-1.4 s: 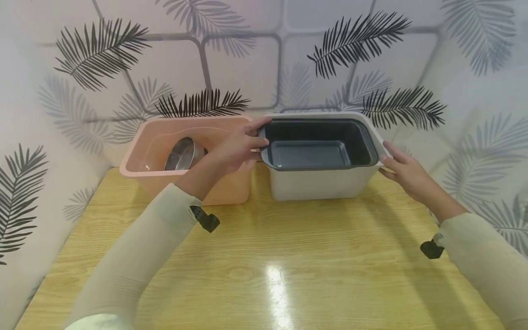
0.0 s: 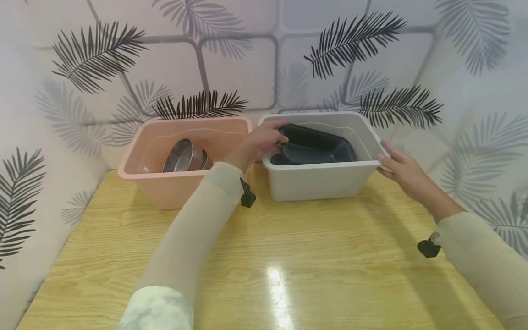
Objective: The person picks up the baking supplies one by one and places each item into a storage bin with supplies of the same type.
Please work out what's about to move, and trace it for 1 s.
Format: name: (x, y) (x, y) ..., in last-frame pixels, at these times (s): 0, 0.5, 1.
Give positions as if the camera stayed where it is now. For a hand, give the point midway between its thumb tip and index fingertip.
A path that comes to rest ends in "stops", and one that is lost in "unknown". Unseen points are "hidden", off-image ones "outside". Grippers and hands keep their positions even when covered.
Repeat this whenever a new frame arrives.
dark gray rectangular loaf pan: (316, 148) (315, 151) (312, 158)

